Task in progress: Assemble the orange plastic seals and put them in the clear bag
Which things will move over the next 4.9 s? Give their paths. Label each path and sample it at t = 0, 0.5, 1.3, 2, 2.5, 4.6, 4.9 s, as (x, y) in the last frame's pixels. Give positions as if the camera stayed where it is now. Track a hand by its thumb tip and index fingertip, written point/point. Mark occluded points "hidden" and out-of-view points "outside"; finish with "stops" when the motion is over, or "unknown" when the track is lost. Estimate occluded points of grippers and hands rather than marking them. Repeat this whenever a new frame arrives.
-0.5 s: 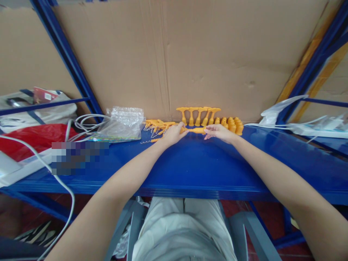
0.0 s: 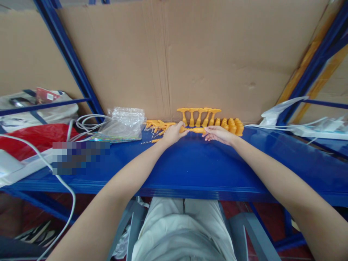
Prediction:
orange T-handle corkscrew: (185, 130) (186, 130) (186, 129) (186, 130) (186, 128) (214, 130) (215, 131)
orange plastic sleeve: (200, 130) (201, 131) (201, 130) (199, 132) (198, 132) (220, 136) (223, 137)
left hand: (187, 131)/(184, 127) (188, 131)/(185, 127) (188, 130)/(185, 127) (187, 132)/(185, 127) (184, 127)/(184, 121) (178, 136)/(184, 135) (177, 137)/(185, 134)
right hand: (202, 130)/(202, 131) (202, 126)/(205, 136) (204, 123)/(204, 133) (199, 125)/(200, 134) (200, 137)/(199, 131) (215, 136)/(220, 128) (219, 137)/(224, 131)

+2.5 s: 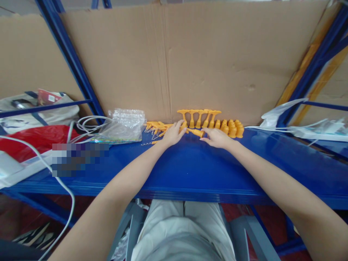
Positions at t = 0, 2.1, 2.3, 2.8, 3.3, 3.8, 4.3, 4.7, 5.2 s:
orange T-handle corkscrew: (186, 129) (214, 132) (215, 133) (216, 132) (216, 132) hidden hidden hidden hidden
orange plastic sleeve: (198, 133) (220, 137) (223, 139) (224, 138) (224, 138) hidden hidden hidden hidden
orange T-handle corkscrew: hidden (180, 137) (181, 137) (181, 139) (183, 138) (184, 135) (185, 132) stops
orange plastic sleeve: hidden hidden hidden (231, 128) (234, 123) (209, 137) (207, 134) (205, 132) (201, 131)
left hand: (184, 129)/(184, 122) (178, 137)/(184, 136) (177, 138)/(186, 136) (178, 137)/(183, 137) (181, 138)/(182, 138) (181, 135)/(182, 134) (181, 134)/(182, 131) (181, 134)/(182, 131) (184, 135)/(185, 131)
right hand: (200, 138)/(199, 133) (216, 138)/(220, 130) (219, 139)/(224, 133) (227, 132)/(225, 129) (234, 123)/(234, 120) (206, 138)/(207, 137) unknown

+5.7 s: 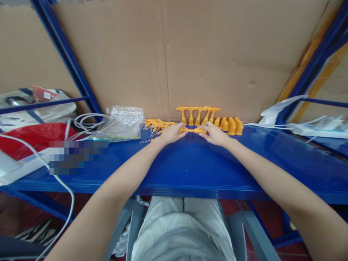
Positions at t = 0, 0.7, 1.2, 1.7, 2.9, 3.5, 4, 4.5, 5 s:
orange T-handle corkscrew: (186, 130) (185, 129) (186, 129) (185, 128) (186, 129) (204, 126) stops
orange plastic sleeve: (200, 130) (198, 130) (197, 128) (198, 129) (198, 129) (213, 129) (210, 132) stops
orange T-handle corkscrew: hidden hidden hidden hidden hidden (180, 128) (182, 130) (185, 131) (186, 134)
left hand: (185, 132)/(184, 128) (185, 131)/(183, 127) (186, 130)/(183, 126) (186, 130)/(183, 126) (187, 130)/(184, 125) (179, 135)/(180, 134) (180, 134)/(180, 136) (181, 133)/(184, 134) (185, 136)/(186, 138)
right hand: (199, 133)/(196, 128) (198, 129)/(202, 130) (198, 130)/(203, 128) (197, 130)/(200, 131) (199, 127)/(201, 128) (208, 125)/(213, 130) (215, 136)/(215, 128) (214, 136)/(213, 132) (219, 127)/(222, 127)

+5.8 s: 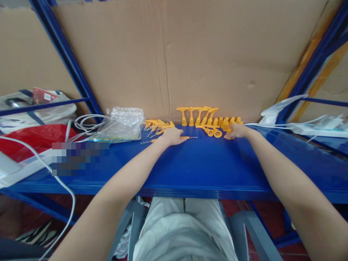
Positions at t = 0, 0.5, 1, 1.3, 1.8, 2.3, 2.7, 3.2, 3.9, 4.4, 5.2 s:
orange T-handle corkscrew: (183, 138) (186, 137) (187, 132) (188, 132) (187, 131) stops
orange plastic sleeve: (228, 133) (218, 127) (208, 131) (204, 130) (203, 131) (201, 130) stops
left hand: (187, 138)/(180, 135) (185, 137)/(184, 137) (186, 134)/(187, 132) (188, 133)/(188, 132) (186, 133)/(187, 130) (186, 132)/(185, 128) stops
right hand: (224, 135)/(226, 134) (217, 131)/(215, 127) (206, 134)/(202, 130) (202, 133)/(198, 128) (201, 134)/(196, 129) (203, 135)/(203, 129) (203, 123)/(205, 136) (202, 121)/(205, 135) (203, 121)/(204, 136) (202, 122)/(205, 136) (199, 129)/(202, 133)

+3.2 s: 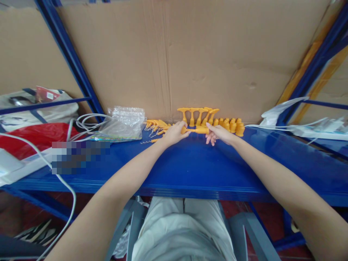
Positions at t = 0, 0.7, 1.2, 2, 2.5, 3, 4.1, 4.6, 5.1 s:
orange T-handle corkscrew: (186, 130) (187, 129) (187, 129) (186, 130) (188, 123) (201, 125) stops
orange plastic sleeve: (202, 130) (202, 130) (202, 130) (201, 130) (202, 125) (209, 130) (205, 132) stops
left hand: (188, 132)/(187, 128) (189, 131)/(187, 127) (190, 131)/(187, 127) (189, 131)/(187, 128) (189, 130)/(187, 119) (177, 134)/(180, 132) (180, 133)/(182, 134) (180, 135)/(178, 131) (180, 135)/(179, 130)
right hand: (203, 122)/(205, 136) (203, 121)/(205, 137) (203, 123)/(206, 136) (200, 129)/(202, 133) (203, 123)/(206, 126) (207, 129)/(207, 123) (227, 128)/(225, 121) (228, 125)/(229, 122) (221, 132)/(223, 129)

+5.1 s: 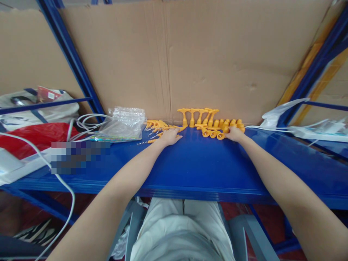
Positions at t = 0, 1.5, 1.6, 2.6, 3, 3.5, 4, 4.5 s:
orange T-handle corkscrew: (174, 136) (169, 127) (170, 123) (187, 131) (191, 132) (189, 131) stops
orange plastic sleeve: (226, 130) (226, 126) (228, 125) (206, 131) (202, 132) (202, 132) (201, 134) (200, 131)
left hand: (180, 136)/(179, 131) (171, 132)/(169, 129) (170, 129)/(171, 123) (185, 132)/(189, 132) (188, 134)/(192, 134) (187, 131)/(188, 130) (187, 134)/(186, 132) (187, 133)/(184, 131)
right hand: (221, 133)/(223, 130) (225, 130)/(227, 127) (226, 127)/(227, 123) (207, 132)/(201, 127) (201, 134)/(196, 129) (201, 135)/(197, 130) (200, 136)/(195, 131) (202, 135)/(200, 129)

